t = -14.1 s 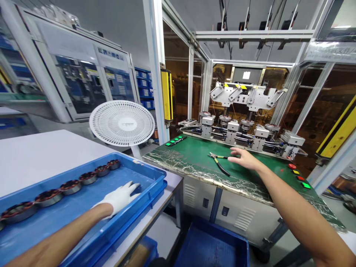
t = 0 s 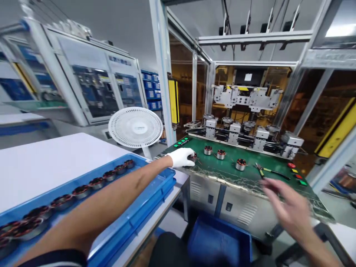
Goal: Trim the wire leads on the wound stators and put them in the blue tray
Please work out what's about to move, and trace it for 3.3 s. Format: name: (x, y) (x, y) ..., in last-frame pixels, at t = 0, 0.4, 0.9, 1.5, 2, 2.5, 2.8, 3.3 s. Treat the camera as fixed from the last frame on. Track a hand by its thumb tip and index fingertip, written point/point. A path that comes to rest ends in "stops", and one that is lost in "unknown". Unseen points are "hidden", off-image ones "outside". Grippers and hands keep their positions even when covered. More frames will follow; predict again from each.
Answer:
copper-wound stator: (208, 150) (208, 150) (208, 150) (209, 148) (204, 155) (204, 159) stops
left hand: (193, 164)/(193, 158) (193, 163)/(193, 158) (194, 163)/(193, 158) (207, 157)/(213, 148) (202, 164)/(209, 156) (220, 163)/(224, 156) (219, 165)/(226, 154) (248, 174)/(241, 165)
right hand: (248, 187)/(247, 179) (198, 163)/(196, 162) (205, 166)/(201, 166) (215, 158)/(215, 158) (221, 168)/(219, 169) (231, 169)/(229, 170) (243, 170)/(242, 169) (250, 168)/(248, 167)

